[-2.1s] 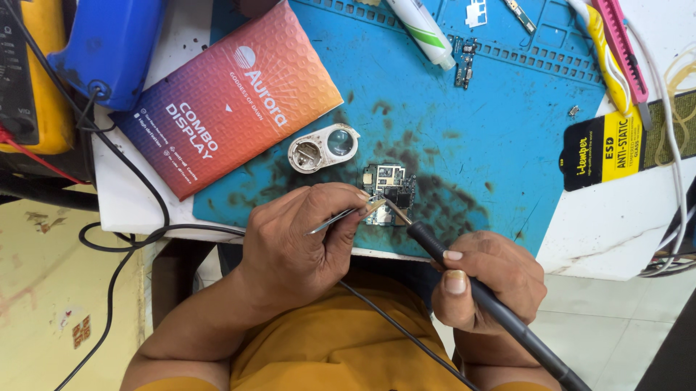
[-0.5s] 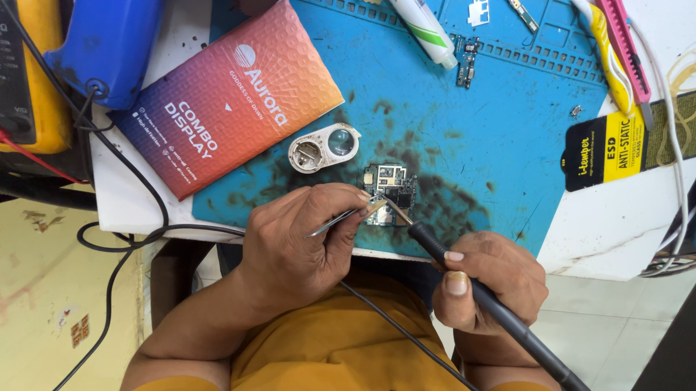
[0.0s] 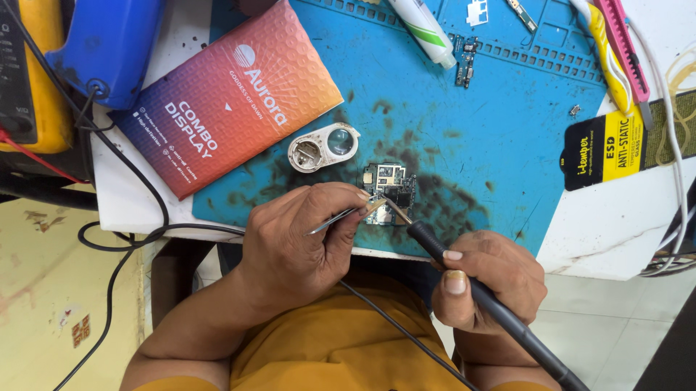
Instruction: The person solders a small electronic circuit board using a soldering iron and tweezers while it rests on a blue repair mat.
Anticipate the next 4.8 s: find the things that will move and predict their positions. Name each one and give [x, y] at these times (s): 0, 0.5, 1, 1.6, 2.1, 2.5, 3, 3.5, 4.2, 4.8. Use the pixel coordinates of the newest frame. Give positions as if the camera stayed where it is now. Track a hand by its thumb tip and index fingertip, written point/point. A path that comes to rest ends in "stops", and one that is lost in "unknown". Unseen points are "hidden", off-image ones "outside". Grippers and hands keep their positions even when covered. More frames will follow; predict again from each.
right hand: [457, 259]/[463, 252] [456, 259]/[463, 254] [455, 260]/[463, 253] [456, 260]/[461, 252] [455, 261]/[462, 254] [456, 262]/[463, 255] [456, 262]/[463, 254] [456, 264]/[464, 256] [454, 263]/[463, 257] [467, 269]/[472, 254]

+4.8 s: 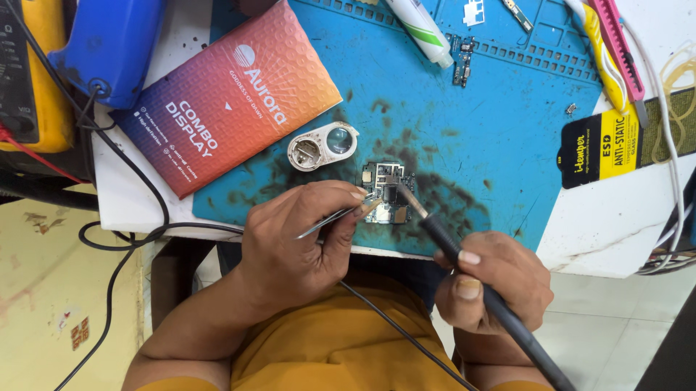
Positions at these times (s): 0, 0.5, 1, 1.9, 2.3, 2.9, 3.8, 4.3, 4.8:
black soldering iron: [488, 295] [411, 219] [419, 221] [441, 207] [433, 215] [423, 216] [486, 298] [477, 297] [477, 297]
curved metal tweezers: [331, 219] [289, 224] [281, 225] [310, 225] [326, 219] [318, 222] [337, 212] stops
small phone circuit board: [387, 192] [375, 199] [377, 208] [384, 196] [374, 192] [373, 195] stops
left hand: [360, 206]/[349, 194] [334, 217]/[312, 201] [328, 218]/[302, 202] [357, 212]/[342, 198] [363, 212]/[349, 198] [361, 212]/[346, 200] [360, 207]/[353, 204] stops
right hand: [465, 265]/[470, 250] [387, 230]/[390, 201] [386, 231]/[398, 196] [396, 225]/[420, 189] [392, 232]/[412, 211] [383, 229]/[401, 211] [457, 267]/[460, 252] [445, 259]/[453, 254] [442, 260]/[452, 254]

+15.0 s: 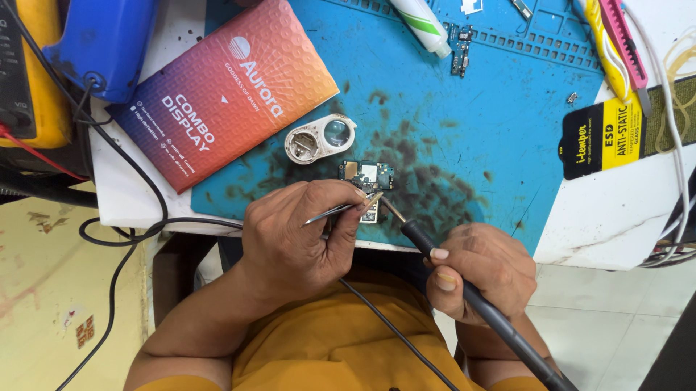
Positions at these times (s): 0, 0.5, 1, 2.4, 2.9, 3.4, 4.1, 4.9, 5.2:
black soldering iron: [473, 295] [473, 296] [473, 294] [488, 284] [416, 234] [439, 241] [457, 234] [486, 287] [483, 292]
curved metal tweezers: [334, 210] [334, 210] [335, 208] [329, 207] [219, 136] [233, 96] stops
white magnifying loupe: [320, 139] [320, 139] [320, 139] [320, 139] [320, 139] [320, 139] [339, 168] [372, 211] [370, 208]
left hand: [361, 202]/[352, 197] [361, 202]/[352, 197] [361, 202]/[353, 197] [359, 199]/[348, 188] [206, 110]/[214, 81] [318, 153]/[290, 97] [336, 190]/[322, 144] [370, 230]/[369, 191] [368, 226]/[367, 188]
right hand: [434, 259]/[447, 250] [434, 259]/[446, 250] [436, 258]/[448, 250] [464, 254]/[470, 237] [405, 218]/[393, 197] [414, 207]/[414, 189] [431, 203]/[451, 188] [461, 262]/[467, 247] [458, 262]/[462, 252]

